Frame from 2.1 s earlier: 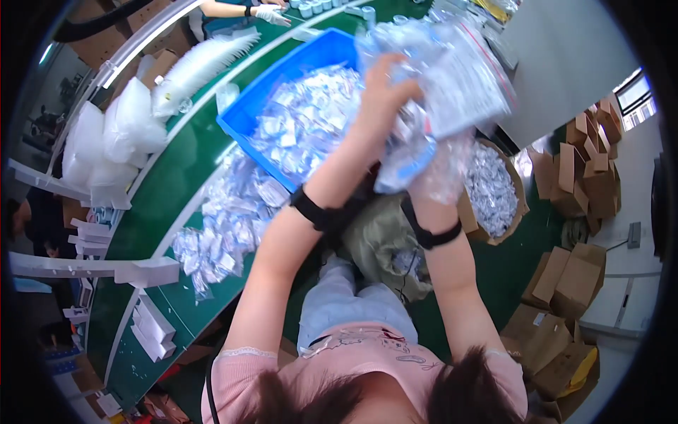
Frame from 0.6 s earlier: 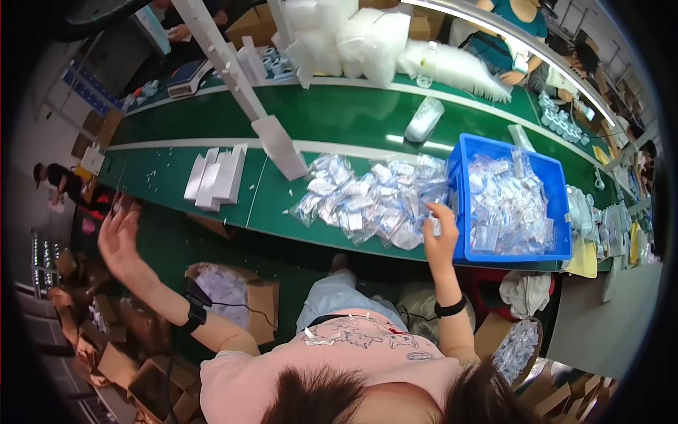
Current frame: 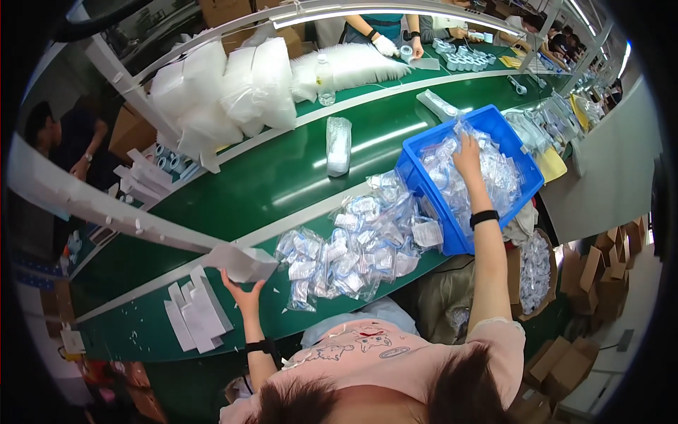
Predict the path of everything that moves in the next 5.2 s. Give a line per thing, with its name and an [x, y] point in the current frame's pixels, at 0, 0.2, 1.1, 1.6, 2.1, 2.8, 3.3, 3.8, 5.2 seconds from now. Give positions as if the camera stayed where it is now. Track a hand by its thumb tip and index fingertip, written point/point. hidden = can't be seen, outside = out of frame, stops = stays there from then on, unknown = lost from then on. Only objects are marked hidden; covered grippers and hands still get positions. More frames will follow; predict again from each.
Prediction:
white carton: [243, 262] [243, 257] [260, 223] [255, 233] [249, 242] [251, 243] [248, 245] [241, 239] [183, 193]
white carton: [210, 303] [210, 303] [210, 303] [210, 303] [210, 303] [210, 303] [210, 303] [210, 303] [258, 263]
bubble-wrapped handheld fan: [338, 146] [338, 146] [312, 154] [256, 235] [258, 242] hidden hidden hidden hidden
bubble-wrapped handheld fan: [439, 106] [439, 106] [439, 106] [439, 106] [439, 106] [439, 106] [439, 106] [439, 106] [327, 183]
small clear accessory packet: hidden hidden hidden hidden hidden [263, 230] [216, 251] [236, 236] [199, 182]
left hand: [262, 280]/[223, 268] [266, 271]/[226, 262] [283, 247]/[252, 233] [284, 253]/[252, 251] [267, 258]/[243, 245] [254, 246]/[248, 249] [252, 248]/[247, 250] [220, 274]/[199, 266] [270, 272]/[243, 257]
right hand: [454, 150]/[460, 132] [457, 142]/[460, 128] [313, 141]/[319, 134] [271, 240]/[262, 226] [372, 212]/[368, 200] [325, 218]/[309, 206] [272, 245]/[254, 237] [272, 260]/[264, 222] [300, 169]/[312, 141]

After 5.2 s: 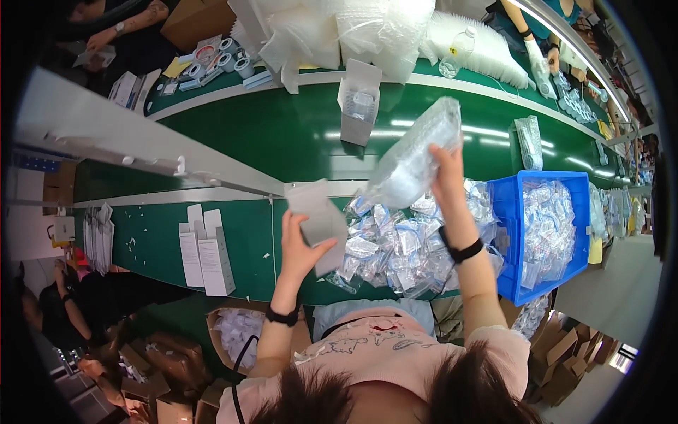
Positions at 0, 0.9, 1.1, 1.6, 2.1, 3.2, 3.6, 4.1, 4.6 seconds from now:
white carton: [319, 225] [314, 206] [316, 216] [319, 226] [321, 218] [380, 95] [352, 101] stops
white carton: [216, 260] [216, 260] [216, 260] [216, 260] [216, 260] [289, 257] [292, 266] [330, 203] [312, 189]
bubble-wrapped handheld fan: [415, 157] [292, 264] [279, 250] [293, 263] hidden hidden hidden hidden hidden
bubble-wrapped handheld fan: [529, 142] [529, 142] [529, 142] [529, 142] [529, 142] [529, 142] [471, 128] [418, 160] [330, 226]
small clear accessory packet: [360, 102] [360, 102] [360, 102] [360, 102] [360, 102] [384, 91] [352, 96] stops
small clear accessory packet: hidden hidden hidden [366, 199] [328, 229] hidden hidden hidden hidden
left hand: [330, 240]/[306, 214] [338, 217]/[300, 210] [338, 219]/[299, 211] [331, 239]/[314, 226] [320, 223]/[311, 222] [301, 275]/[279, 247] [296, 267]/[276, 236] [337, 225]/[314, 196] [338, 215]/[303, 207]
right hand: [426, 149]/[445, 120] [343, 209]/[355, 193] [326, 214]/[323, 194] [382, 195]/[380, 185] [353, 236]/[345, 228] [367, 118]/[399, 90] [448, 128]/[460, 108] [434, 132]/[435, 119] [330, 215]/[335, 193]

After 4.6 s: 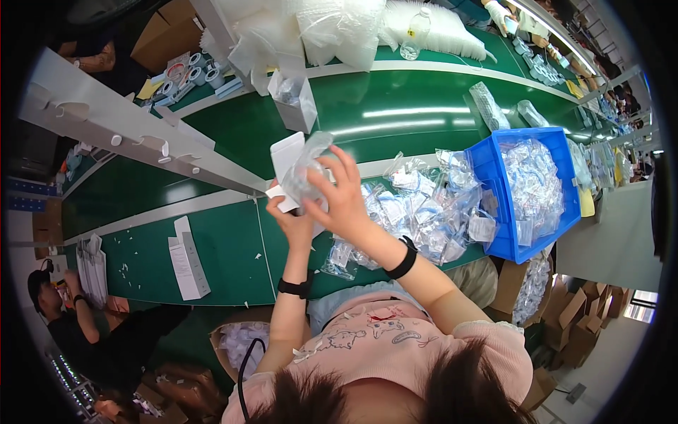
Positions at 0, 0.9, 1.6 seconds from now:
white carton: [291, 175] [280, 226] [278, 226]
bubble-wrapped handheld fan: [307, 170] [277, 237] hidden
small clear accessory packet: hidden [384, 167] [293, 230]
left hand: [321, 200]/[286, 197] [296, 233]/[283, 222] [284, 223]/[276, 221]
right hand: [312, 195]/[313, 170] [387, 184]/[388, 175] [305, 240]/[299, 232]

